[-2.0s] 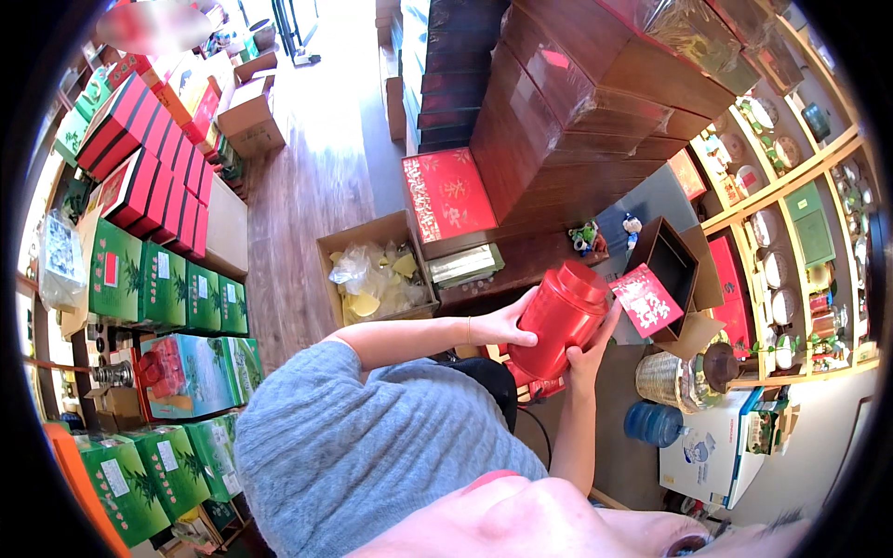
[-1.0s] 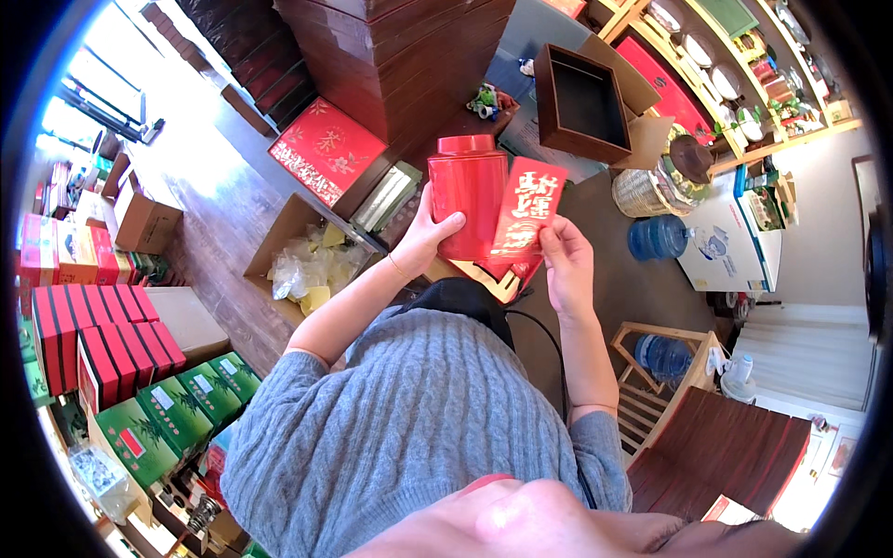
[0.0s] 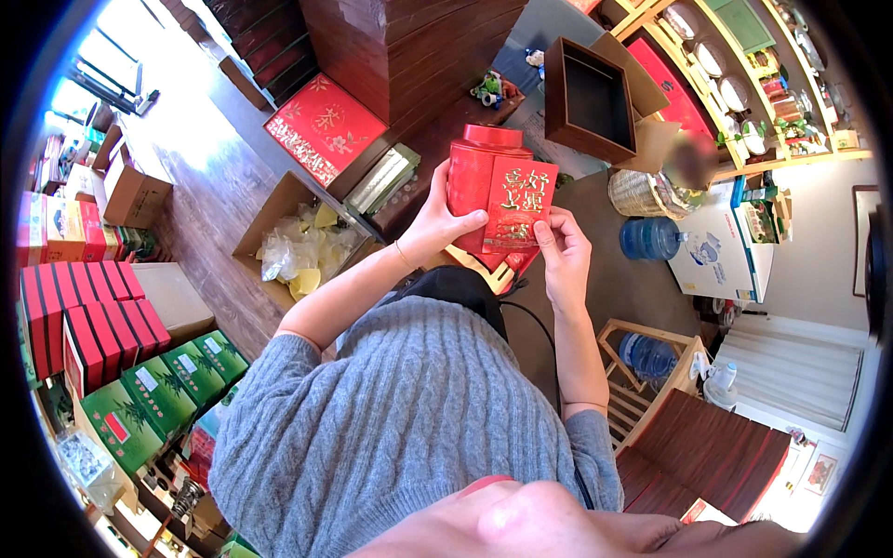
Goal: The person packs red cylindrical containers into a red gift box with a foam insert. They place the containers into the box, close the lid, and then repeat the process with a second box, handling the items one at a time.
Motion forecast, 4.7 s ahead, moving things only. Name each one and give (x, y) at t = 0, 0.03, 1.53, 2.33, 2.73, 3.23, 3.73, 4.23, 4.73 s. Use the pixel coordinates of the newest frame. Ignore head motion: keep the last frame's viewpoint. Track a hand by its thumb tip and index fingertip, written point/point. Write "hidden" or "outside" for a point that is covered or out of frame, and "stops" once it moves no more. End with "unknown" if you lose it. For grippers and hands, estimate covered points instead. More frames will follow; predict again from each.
red cylindrical tea canister: (481, 198) (482, 198) (484, 193) (483, 191) (483, 197) (493, 218) (483, 221) (477, 204) (508, 189)
red canister lid: (491, 138) (491, 138) (491, 135) (480, 130) (480, 137) (495, 157) (489, 156) (476, 145) (516, 134)
red label with gold characters: (519, 205) (519, 205) (517, 200) (500, 197) (504, 206) (497, 233) (489, 229) (477, 204) (518, 190)
left hand: (491, 216)/(459, 158) (491, 217)/(459, 159) (493, 217)/(464, 160) (474, 213)/(463, 158) (483, 235)/(468, 157) (495, 216)/(477, 158) (483, 192)/(470, 157) (455, 157)/(472, 162) (490, 221)/(477, 158)
right hand: (539, 222)/(536, 225) (539, 223)/(536, 225) (534, 216)/(535, 222) (519, 215)/(565, 195) (491, 224)/(544, 161) (499, 217)/(523, 169) (507, 197)/(520, 174) (498, 217)/(513, 164) (535, 208)/(531, 173)

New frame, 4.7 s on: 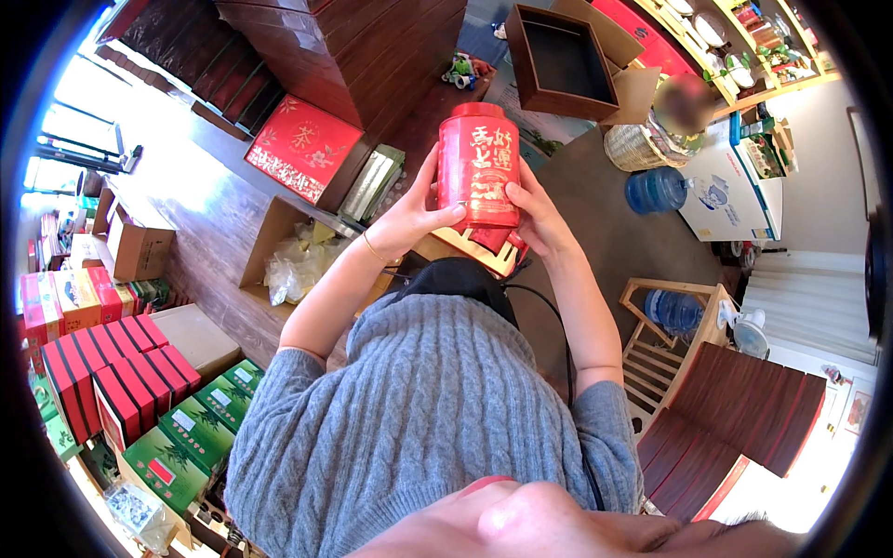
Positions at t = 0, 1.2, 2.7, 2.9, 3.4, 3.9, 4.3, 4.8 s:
red cylindrical tea canister: (479, 172) (474, 205) (458, 207) stops
red canister lid: (477, 113) (471, 146) (468, 192) stops
red label with gold characters: (490, 170) (478, 216) hidden hidden hidden hidden hidden hidden
red label with gold characters: hidden hidden (515, 238) (514, 242) (497, 229) (460, 261) (446, 273) (441, 278)
yellow label backing paper: hidden hidden hidden hidden hidden (461, 266) (445, 276) (441, 284)
left hand: (464, 209)/(442, 146) (458, 174)/(446, 153) (459, 230)/(448, 197) (458, 231)/(449, 200) (488, 235)/(502, 215) (460, 246)/(459, 238) (437, 268)/(446, 261) (432, 272)/(444, 262)
right hand: (508, 186)/(503, 150) (486, 184)/(512, 141) (523, 235)/(521, 212) (526, 228)/(521, 224) (499, 210)/(490, 208) (473, 245)/(478, 237) (475, 274)/(472, 265) (470, 272)/(469, 262)

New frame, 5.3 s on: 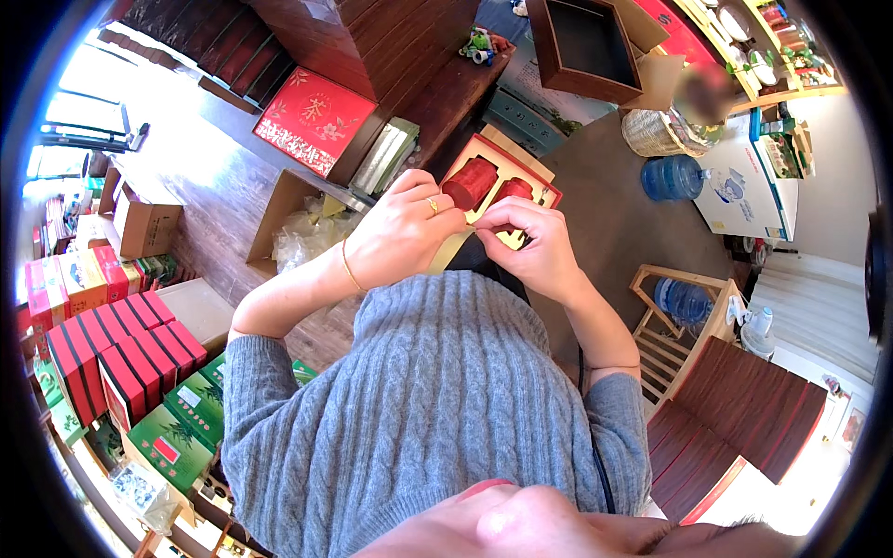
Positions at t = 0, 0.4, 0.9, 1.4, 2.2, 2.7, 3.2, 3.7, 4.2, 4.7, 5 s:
red cylindrical tea canister: (509, 197) (509, 197) (509, 197) (509, 197) (509, 197) (509, 197) (509, 197) (509, 202) (503, 213) (513, 206) (529, 159)
red canister lid: (518, 187) (518, 187) (518, 187) (518, 187) (518, 187) (518, 187) (517, 188) (517, 189) (514, 196) (526, 186) (561, 154)
red label with gold characters: (449, 248) (443, 251) (448, 197) (411, 188) (442, 171) (450, 191) (533, 172) (600, 176) (504, 167) (539, 151) (618, 140)
yellow label backing paper: (446, 252) (440, 254) (436, 232) (429, 217) (302, 242) hidden hidden hidden hidden hidden hidden
left hand: (448, 233)/(453, 227) (449, 231)/(452, 222) (458, 227)/(453, 216) (434, 221)/(432, 219) (286, 252)/(284, 252) (430, 185)/(440, 193) (513, 186)/(504, 178) (515, 221)/(486, 192) (479, 217)/(478, 225) (480, 209)/(496, 220) (487, 168)/(502, 164)
right hand: (484, 236)/(483, 227) (483, 238)/(482, 232) (473, 224)/(473, 219) (458, 221)/(456, 212) (482, 165)/(481, 165) (479, 221)/(472, 211) (544, 189)/(544, 188) (597, 205)/(601, 195) (517, 205)/(517, 170) (528, 196)/(543, 162) (557, 178)/(576, 140)

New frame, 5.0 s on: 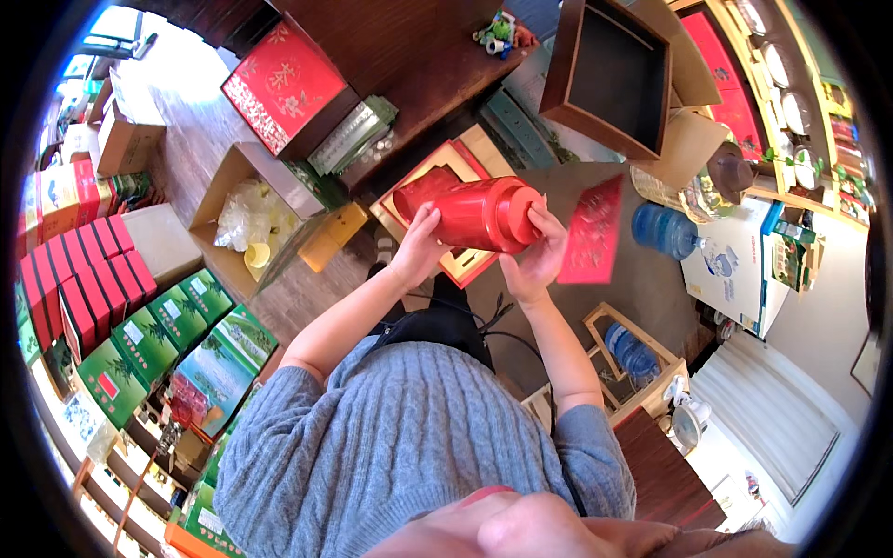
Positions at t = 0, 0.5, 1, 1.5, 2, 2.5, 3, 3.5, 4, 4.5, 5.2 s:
red cylindrical tea canister: (476, 215) (472, 276) (407, 341) (372, 284) (370, 286) (366, 285) (365, 291) (370, 287) (371, 284) (367, 267) (397, 257)
red canister lid: (522, 215) (555, 393) (418, 334) (335, 242) (328, 245) (323, 247) (322, 254) (330, 247) (334, 247) (323, 224) (387, 214)
red label with gold characters: (593, 230) (681, 410) (629, 301) (451, 339) (415, 305) (410, 303) (409, 305) (406, 301) (395, 284) (391, 264) (412, 252)
left hand: (430, 205)/(454, 199) (384, 238)/(457, 177) (376, 331)/(427, 286) (354, 301)/(371, 215) (359, 304)/(365, 212) (364, 314)/(365, 210) (365, 321)/(363, 214) (369, 317)/(365, 217) (358, 296)/(374, 222) (353, 289)/(363, 204) (376, 257)/(388, 193)
right hand: (497, 253)/(539, 213) (525, 392)/(666, 355) (476, 312)/(582, 271) (475, 354)/(471, 343) (433, 325)/(435, 325) (431, 320)/(434, 322) (429, 320)/(435, 322) (423, 317)/(429, 320) (405, 303)/(424, 303) (409, 302)/(473, 279) (419, 244)/(438, 204)

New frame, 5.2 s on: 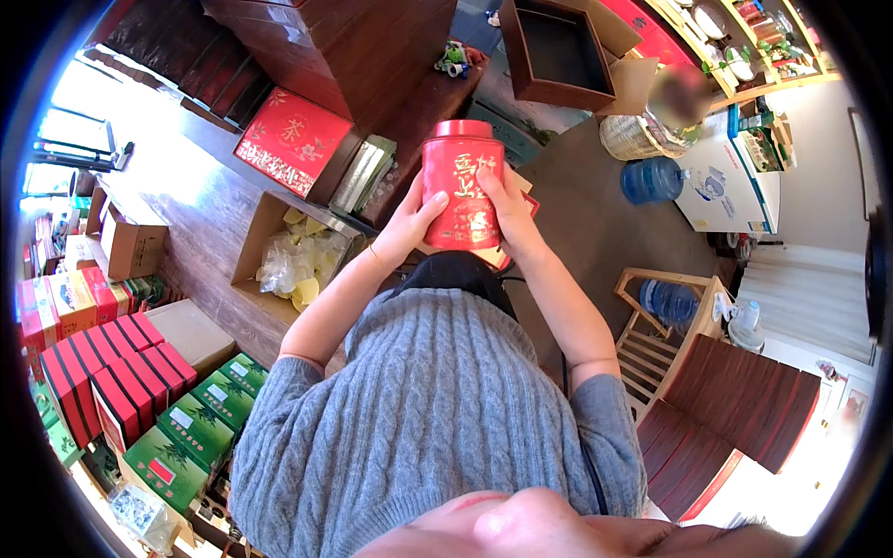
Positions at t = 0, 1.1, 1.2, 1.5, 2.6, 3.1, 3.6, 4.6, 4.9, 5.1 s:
red cylindrical tea canister: (463, 194) (478, 179) (477, 177) (480, 196) (327, 229) (259, 276) (250, 269) (451, 237) (476, 244) (485, 243)
red canister lid: (463, 131) (480, 118) (477, 117) (481, 134) (382, 191) (397, 165) (437, 171) (512, 217) stops
red label with gold characters: (472, 193) (481, 177) (478, 174) (484, 196) (348, 247) hidden hidden (441, 244) (469, 245) hidden
left hand: (447, 198)/(434, 165) (464, 180)/(455, 153) (458, 175)/(455, 153) (469, 213)/(447, 163) (304, 252)/(297, 214) (259, 287)/(227, 275) (260, 275)/(214, 263) (419, 220)/(441, 228) (445, 222)/(458, 235) (450, 219)/(428, 203)
right hand: (481, 169)/(478, 154) (492, 190)/(505, 143) (487, 204)/(508, 141) (495, 203)/(514, 158) (379, 200)/(380, 179) (390, 164)/(393, 153) (440, 169)/(440, 160) (506, 224)/(508, 203) (498, 234)/(493, 230) (509, 244)/(507, 241)

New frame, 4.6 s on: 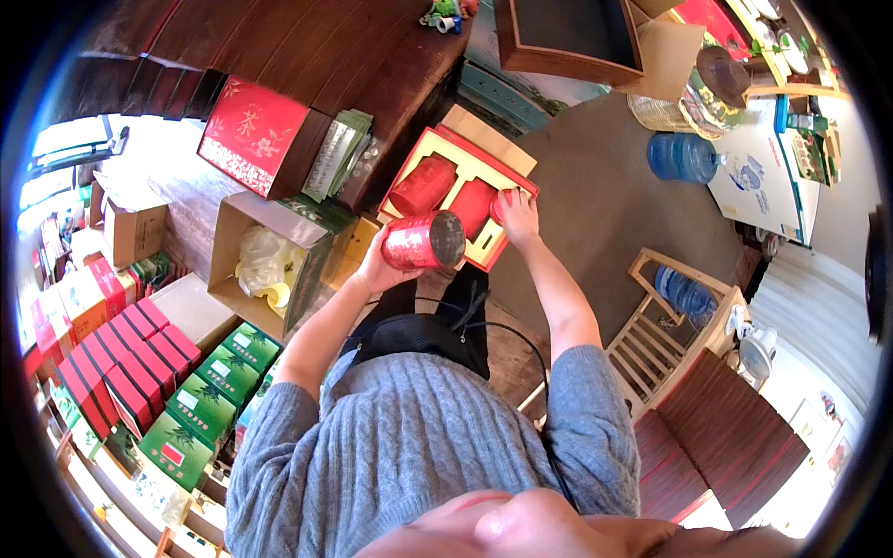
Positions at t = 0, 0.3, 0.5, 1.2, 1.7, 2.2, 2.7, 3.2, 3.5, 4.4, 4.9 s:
red cylindrical tea canister: (421, 188) (421, 188) (421, 189) (422, 187) (337, 256) (272, 305) (218, 301) (243, 284) (341, 254) (437, 206) (421, 221)
red cylindrical tea canister: (421, 241) (456, 243) (470, 237) stops
red canister lid: (441, 165) (441, 165) (440, 163) (442, 166) (382, 225) (304, 270) (349, 229) (480, 169) (506, 197) stops
red label with gold characters: (409, 251) (447, 245) hidden hidden hidden hidden hidden hidden hidden hidden hidden
left hand: (382, 225)/(410, 229) (419, 219)/(436, 230) (424, 216)/(399, 196) (425, 217)/(392, 180) (313, 291)/(309, 237) (253, 333)/(250, 286) (228, 311)/(188, 297) (211, 304)/(230, 274) (303, 254)/(333, 237) (362, 256)/(379, 260) (307, 304)/(311, 296)
right hand: (496, 215)/(499, 190) (481, 233)/(476, 226) (497, 240)/(496, 235) (494, 221)/(507, 210) (381, 253)/(371, 211) (295, 295)/(288, 253) (338, 261)/(330, 215) (466, 186)/(481, 147) (507, 211)/(511, 176) (454, 193)/(459, 189) (419, 188)/(431, 170)

